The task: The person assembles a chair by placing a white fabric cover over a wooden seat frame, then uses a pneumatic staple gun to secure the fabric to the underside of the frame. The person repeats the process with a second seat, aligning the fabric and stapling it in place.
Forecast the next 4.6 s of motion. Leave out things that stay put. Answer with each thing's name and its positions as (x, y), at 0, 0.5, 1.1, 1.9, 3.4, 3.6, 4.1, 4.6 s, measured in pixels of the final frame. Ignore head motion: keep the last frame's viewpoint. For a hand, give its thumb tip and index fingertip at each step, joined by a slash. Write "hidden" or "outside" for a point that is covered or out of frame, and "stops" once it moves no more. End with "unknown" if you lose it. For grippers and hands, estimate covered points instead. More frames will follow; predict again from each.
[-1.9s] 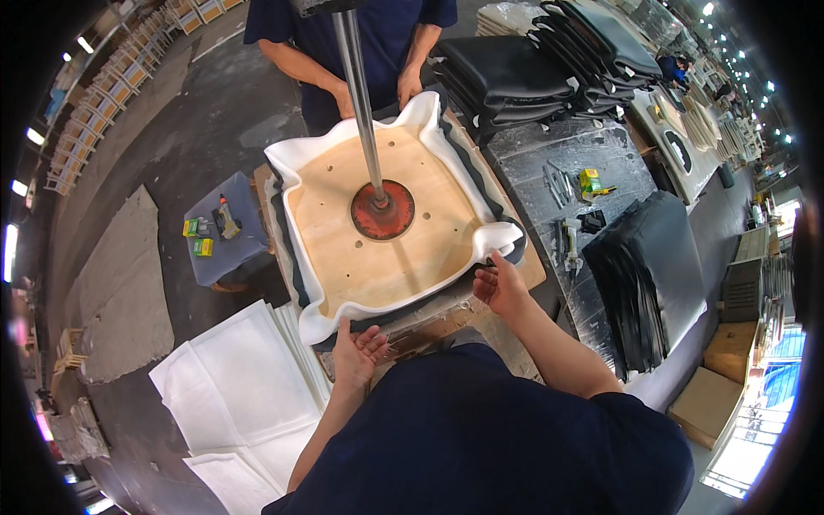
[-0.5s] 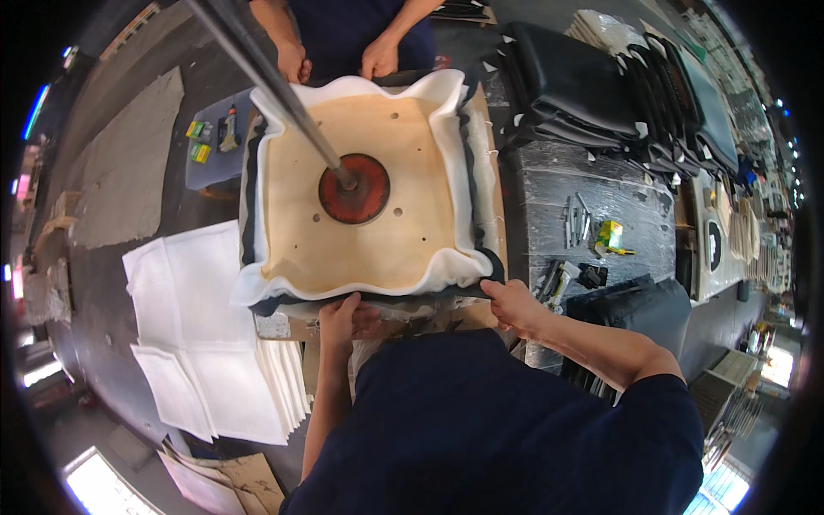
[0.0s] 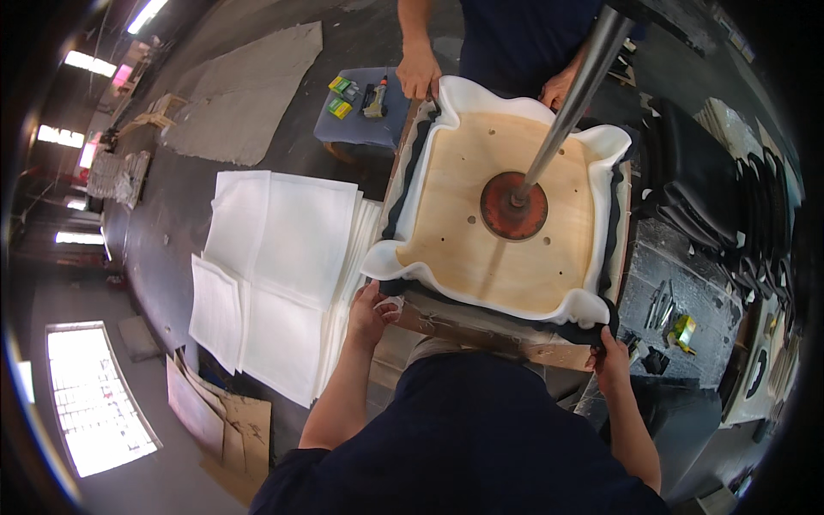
grey pneumatic staple gun: (632, 348) (632, 348) (632, 348) (632, 348) (633, 401) (598, 420) (554, 370) (560, 341)
left hand: (375, 281)/(383, 284) (390, 260)/(393, 280) (411, 293)/(421, 321) (415, 257)/(420, 283) (483, 331)/(496, 319) (508, 330)/(518, 317) (525, 315)/(524, 305) (536, 303)/(531, 296)
right hand: (602, 325)/(592, 342) (513, 316)/(487, 329) (539, 321)/(518, 331) (552, 305)/(536, 319) (623, 394)/(629, 393) (592, 409)/(593, 408) (539, 366)/(547, 355) (544, 337)/(548, 334)

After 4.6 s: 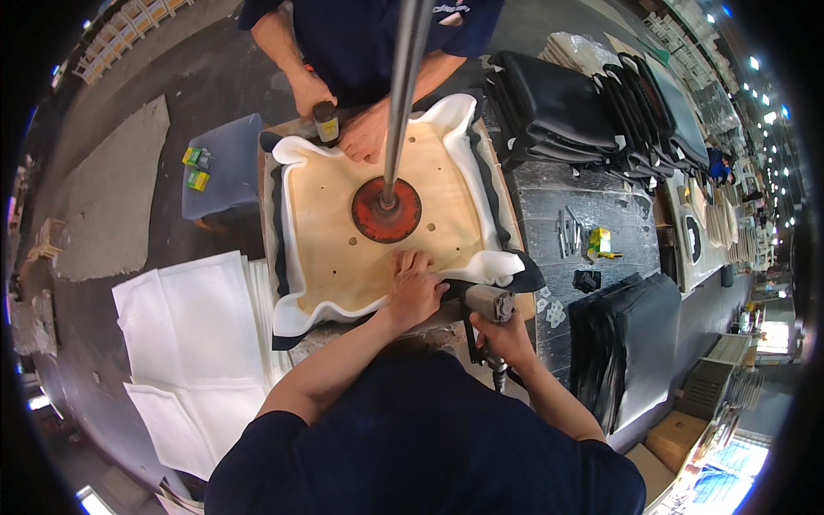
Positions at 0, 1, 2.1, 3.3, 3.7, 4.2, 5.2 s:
grey pneumatic staple gun: (487, 310) (483, 294) (482, 283) (475, 311) (418, 326) (415, 320) (482, 292)
left hand: (447, 288)/(440, 284) (444, 287)/(439, 284) (408, 315)/(402, 305) (378, 314)/(368, 314) (381, 304)/(374, 304) (383, 305)/(377, 304) (445, 288)/(436, 283)
right hand: (470, 314)/(473, 310) (459, 296)/(471, 302) (455, 289)/(473, 290) (449, 311)/(461, 302) (389, 329)/(399, 323) (385, 321)/(396, 320) (459, 299)/(469, 304)

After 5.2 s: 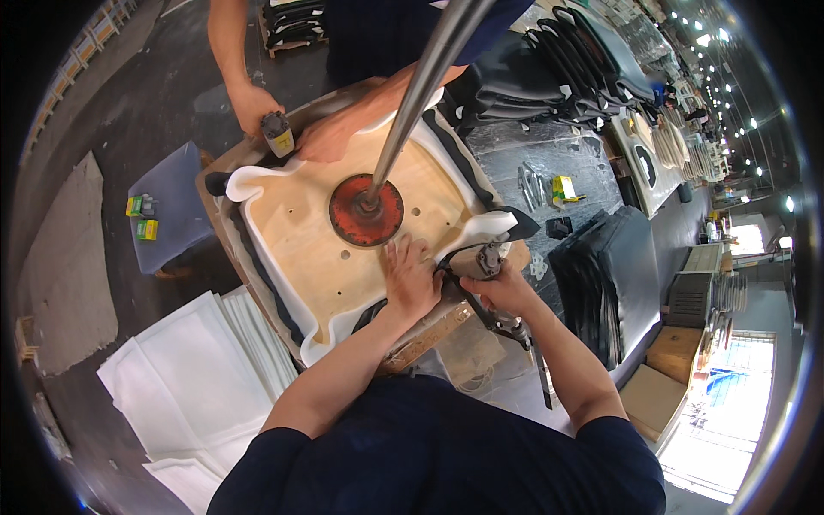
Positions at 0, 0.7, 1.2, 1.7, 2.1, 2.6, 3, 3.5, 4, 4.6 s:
grey pneumatic staple gun: (478, 268) (473, 262) (472, 268) (468, 275) (472, 275) (461, 284) (466, 284) (453, 285) (451, 296) (447, 299)
left hand: (440, 274)/(431, 271) (437, 279)/(428, 276) (437, 278)/(429, 276) (432, 282)/(422, 281) (429, 291)/(414, 287) (426, 288)/(418, 286) (421, 292)/(411, 289) (419, 293)/(409, 288) (413, 296)/(407, 289) (408, 297)/(402, 291)
right hand: (460, 281)/(469, 282) (457, 279)/(470, 272) (452, 286)/(468, 277) (450, 294)/(462, 286) (450, 290)/(459, 283) (445, 300)/(456, 296) (446, 297)/(451, 288) (435, 300)/(443, 291) (434, 310)/(438, 298) (427, 311)/(434, 300)

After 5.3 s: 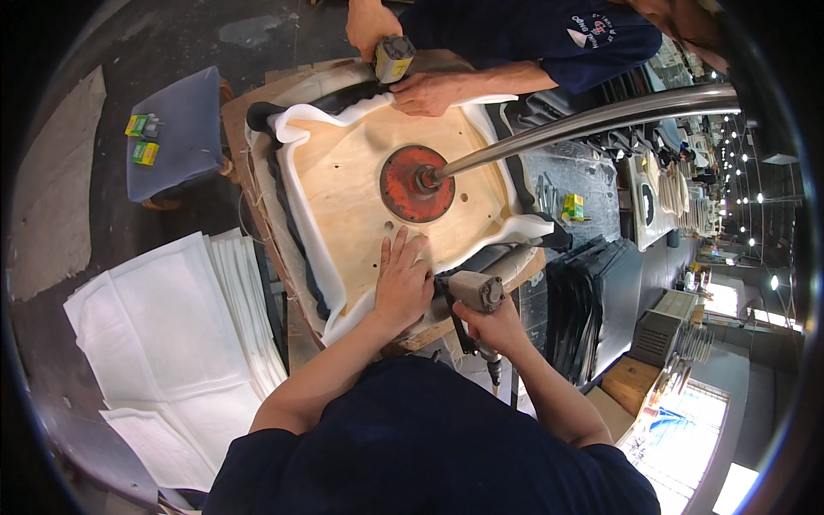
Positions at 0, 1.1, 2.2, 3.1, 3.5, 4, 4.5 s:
grey pneumatic staple gun: (474, 297) (468, 293) (483, 308) (489, 342) (492, 348) (483, 353) (473, 357)
left hand: (429, 279)/(427, 276) (420, 291)/(414, 241) (397, 320)/(394, 337) (467, 389)/(493, 372) (465, 396)/(496, 376) (458, 401)/(490, 383) (454, 401)/(483, 388)
right hand: (455, 307)/(459, 294) (447, 303)/(451, 292) (462, 309)/(475, 292) (472, 359)/(466, 347) (476, 365)/(468, 360) (466, 370)/(456, 367) (458, 379)/(446, 369)

